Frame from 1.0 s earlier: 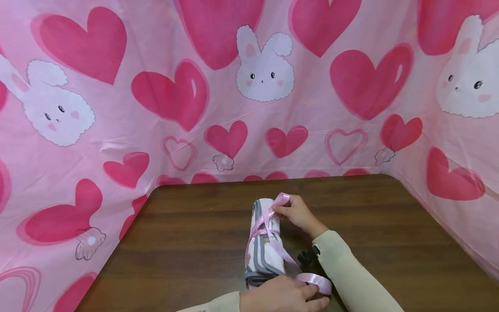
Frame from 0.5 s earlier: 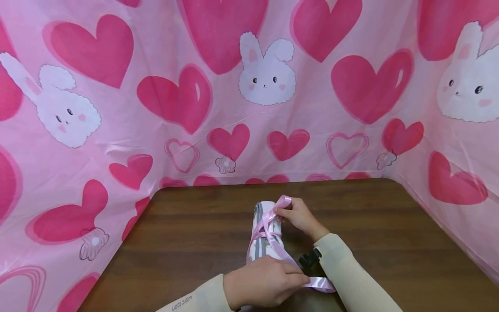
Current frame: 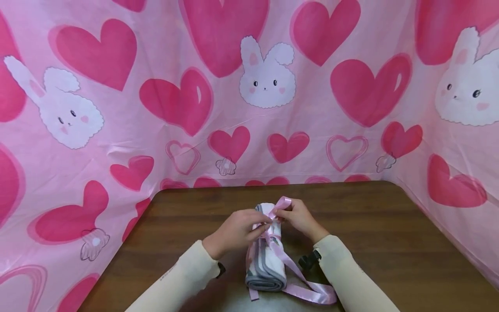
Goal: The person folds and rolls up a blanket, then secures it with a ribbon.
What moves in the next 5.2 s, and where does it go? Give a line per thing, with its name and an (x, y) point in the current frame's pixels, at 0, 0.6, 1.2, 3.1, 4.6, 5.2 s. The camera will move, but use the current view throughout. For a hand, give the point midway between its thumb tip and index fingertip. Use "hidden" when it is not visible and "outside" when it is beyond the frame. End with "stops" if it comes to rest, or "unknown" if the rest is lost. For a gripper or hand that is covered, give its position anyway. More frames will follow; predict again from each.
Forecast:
left hand: (271, 230) (273, 216) (271, 216) (265, 212) (267, 219) (267, 221)
right hand: (274, 212) (272, 211) (273, 212) (272, 224) (264, 224) (263, 222)

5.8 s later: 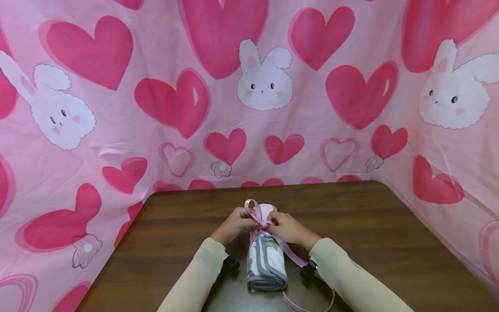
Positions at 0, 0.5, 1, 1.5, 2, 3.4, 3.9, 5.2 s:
left hand: (260, 223) (261, 228) (261, 233) (259, 235) (259, 235) (258, 235) (257, 236) (246, 233)
right hand: (268, 229) (264, 226) (266, 230) (268, 234) (274, 229) (277, 220) (280, 218) (292, 224)

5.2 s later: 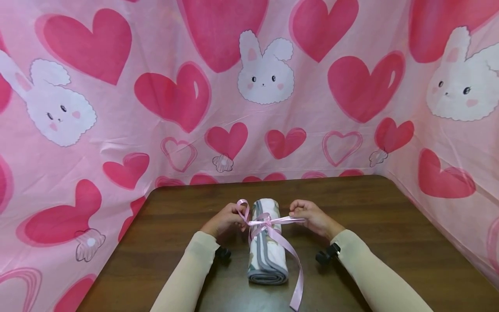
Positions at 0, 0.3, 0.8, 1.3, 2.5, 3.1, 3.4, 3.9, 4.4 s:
left hand: (247, 223) (245, 225) (241, 227) (243, 228) (235, 208) (267, 240) (270, 247) (258, 249) (245, 240)
right hand: (292, 215) (295, 217) (298, 219) (304, 211) (299, 202) (272, 210) (269, 217) (277, 211) (291, 225)

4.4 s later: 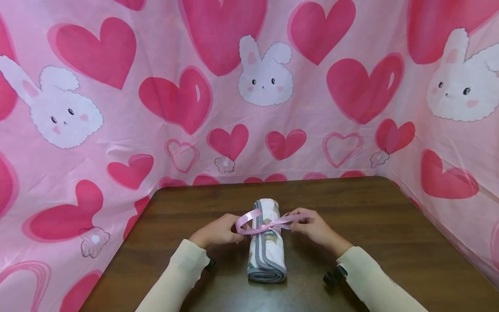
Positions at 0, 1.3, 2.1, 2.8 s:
left hand: (245, 239) (250, 228) (251, 239) unknown
right hand: (290, 225) (293, 249) (289, 236) unknown

